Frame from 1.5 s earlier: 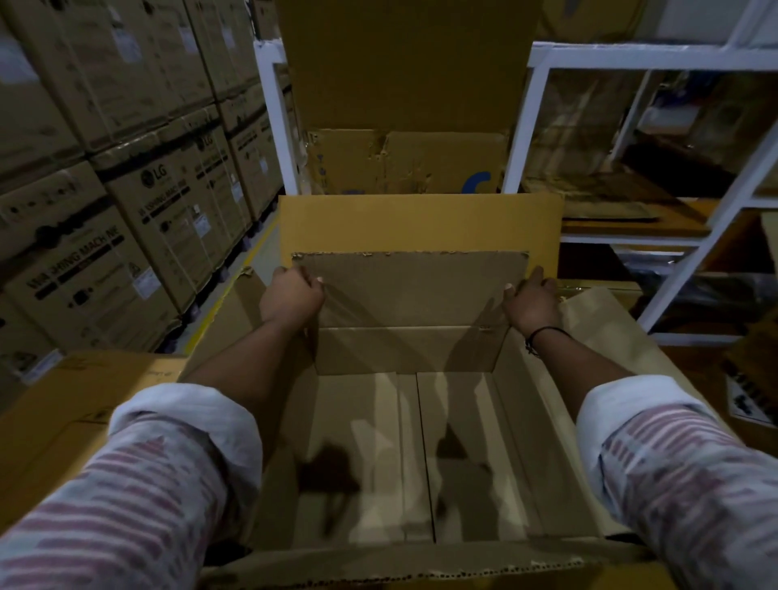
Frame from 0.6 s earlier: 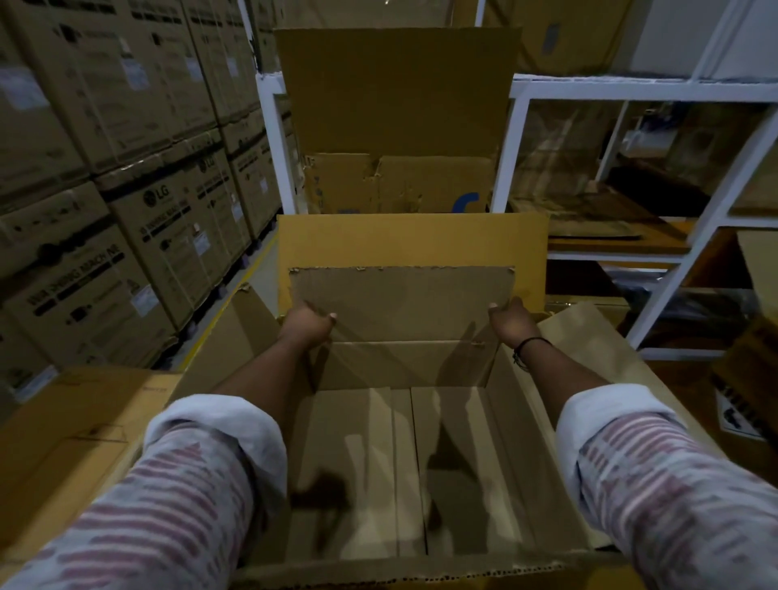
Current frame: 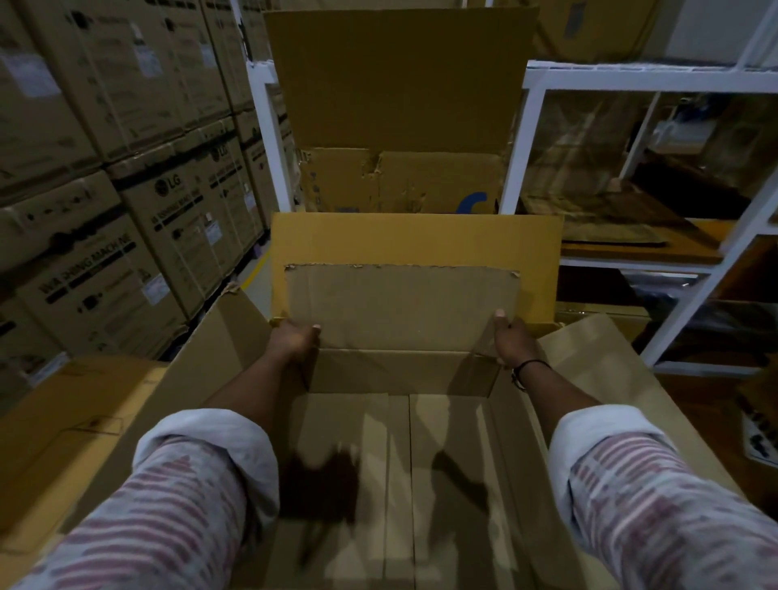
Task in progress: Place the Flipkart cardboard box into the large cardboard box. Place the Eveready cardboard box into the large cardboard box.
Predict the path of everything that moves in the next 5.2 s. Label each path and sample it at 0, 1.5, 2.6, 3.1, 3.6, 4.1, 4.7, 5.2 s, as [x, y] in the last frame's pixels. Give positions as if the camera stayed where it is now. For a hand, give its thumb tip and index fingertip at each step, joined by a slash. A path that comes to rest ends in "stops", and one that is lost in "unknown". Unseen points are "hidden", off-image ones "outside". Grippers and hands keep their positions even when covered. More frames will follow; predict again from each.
yellow-brown Eveready cardboard box: [766, 401] [766, 401] [766, 401] [766, 401] outside outside outside outside
left hand: [316, 323]/[305, 336] [340, 314]/[326, 320] [580, 357]/[552, 356] outside outside outside outside outside
right hand: [499, 306]/[502, 321] [427, 334]/[456, 343] [694, 399]/[712, 369] outside outside outside outside outside

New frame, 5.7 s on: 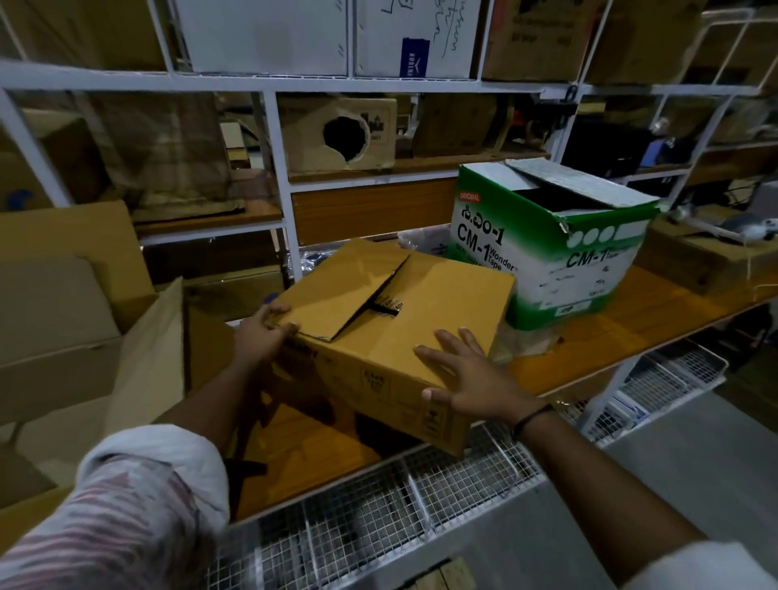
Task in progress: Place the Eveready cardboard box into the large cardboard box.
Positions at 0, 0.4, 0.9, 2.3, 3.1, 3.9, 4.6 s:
yellow-brown Eveready cardboard box: [389, 335] [388, 335] [392, 325] [354, 246] [3, 226] outside outside
left hand: [297, 325]/[291, 313] [305, 341]/[291, 328] [333, 360]/[301, 318] [272, 311]/[203, 234] outside outside outside
right hand: [422, 391]/[418, 344] [452, 388]/[436, 342] [444, 369]/[461, 319] [423, 310]/[456, 240] [87, 309]/[155, 200] outside outside

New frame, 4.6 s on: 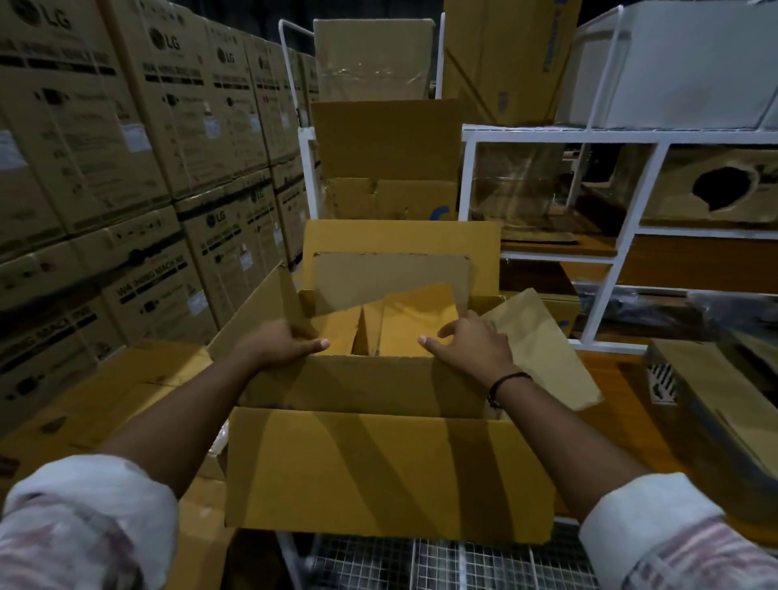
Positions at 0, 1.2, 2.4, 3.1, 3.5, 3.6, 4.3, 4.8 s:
yellow-brown Eveready cardboard box: [383, 331] [395, 364] [391, 356] [379, 374] [378, 362] [376, 361] [364, 361] [386, 370]
left hand: [328, 341]/[315, 340] [398, 365]/[387, 360] [477, 380]/[500, 361] [372, 368]/[367, 366] [350, 337]/[347, 327] [333, 333]/[323, 324] [305, 330]/[293, 324] [348, 342]/[344, 337]
right hand: [420, 337]/[442, 339] [411, 354]/[418, 355] [511, 334]/[506, 327] [383, 338]/[384, 342] [348, 319]/[342, 317] [334, 322]/[323, 316] [332, 330]/[322, 318] [424, 334]/[422, 334]

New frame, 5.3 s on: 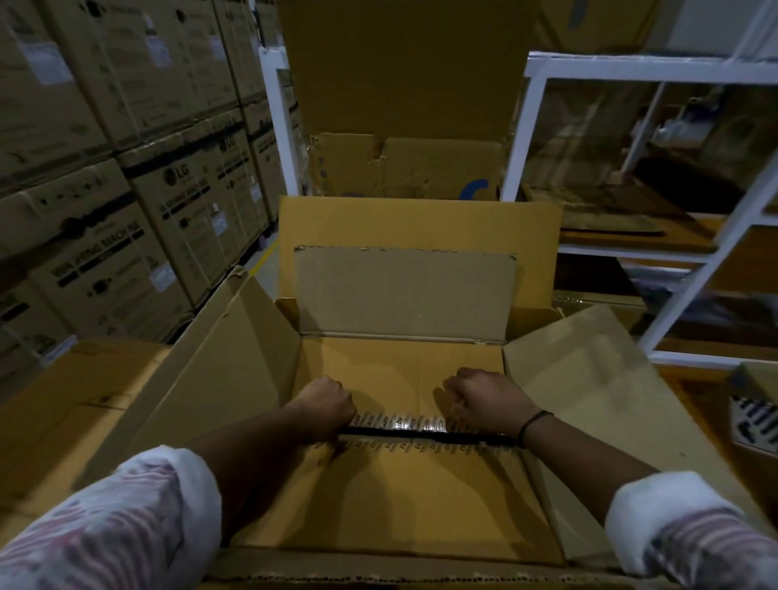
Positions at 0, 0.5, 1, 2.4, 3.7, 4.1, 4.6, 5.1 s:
yellow-brown Eveready cardboard box: [407, 434] [400, 427] [402, 415] [397, 433] [392, 440] [399, 434] stops
left hand: [339, 427]/[334, 412] [339, 375]/[335, 359] [315, 328]/[302, 295] [382, 438]/[378, 434] [386, 470]/[361, 465] [326, 380]/[317, 384] unknown
right hand: [456, 403]/[457, 398] [440, 386]/[443, 372] [488, 301]/[509, 283] [419, 384]/[418, 371] [411, 565]/[465, 550] [470, 391]/[487, 400] [458, 372]/[470, 379] [470, 378]/[478, 384]

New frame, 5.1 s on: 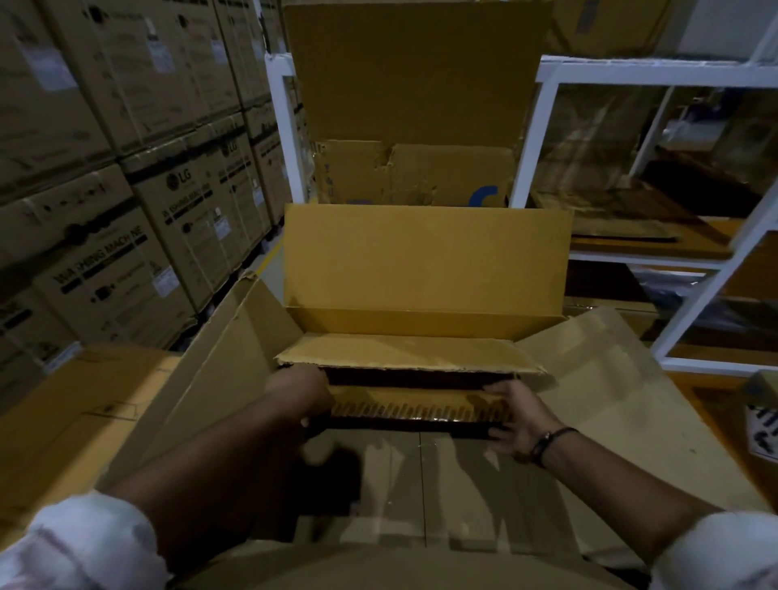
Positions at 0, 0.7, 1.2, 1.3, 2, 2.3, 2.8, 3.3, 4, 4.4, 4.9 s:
plain brown cardboard box: [407, 353] [412, 273] [414, 261] stops
yellow-brown Eveready cardboard box: [411, 450] [407, 410] [408, 412] [408, 411] [412, 411] [410, 414] [401, 421] stops
left hand: [330, 394]/[321, 406] [316, 308]/[299, 307] [305, 302]/[298, 325] [307, 300]/[302, 321] [341, 347]/[333, 348] [342, 333]/[329, 328] [362, 342]/[349, 340] [370, 329]/[356, 327] [363, 306]/[349, 308] [361, 286]/[345, 291] [370, 341]/[360, 337]
right hand: [482, 389]/[489, 395] [514, 306]/[517, 329] [507, 294]/[509, 323] [508, 297]/[510, 326] [492, 309]/[509, 323] [491, 309]/[507, 323] [453, 360]/[471, 360] [468, 324]/[485, 318] [440, 292]/[458, 288] [436, 272]/[458, 263] [419, 337]/[441, 327]

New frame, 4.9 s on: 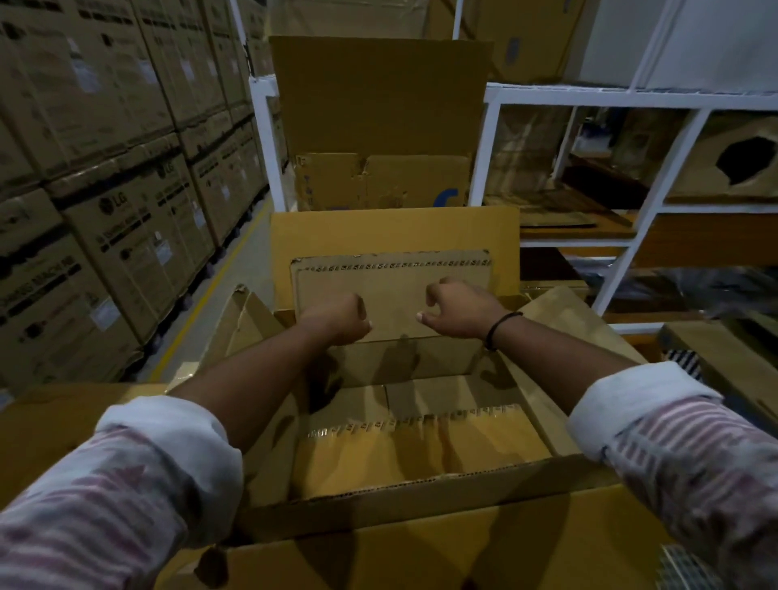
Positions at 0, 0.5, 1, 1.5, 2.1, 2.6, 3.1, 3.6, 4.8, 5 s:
yellow-brown Eveready cardboard box: [401, 408] [411, 405] [444, 398] [472, 402] [463, 401] [443, 401] [437, 400] [435, 402] stops
left hand: [371, 326]/[361, 324] [408, 426]/[395, 408] [430, 411]/[420, 404] [464, 476]/[439, 455] [461, 497]/[443, 474] [356, 522]/[328, 502] [412, 547]/[369, 480] [434, 558]/[393, 487] [341, 544]/[339, 509] [333, 546]/[337, 512]
right hand: [417, 315]/[432, 306] [442, 343]/[447, 333] [485, 409]/[471, 378] [559, 483]/[520, 425] [521, 506]/[502, 469] [587, 480]/[575, 448] [538, 521]/[539, 462] [518, 541]/[510, 472] [561, 501]/[566, 467] [564, 491]/[568, 472]

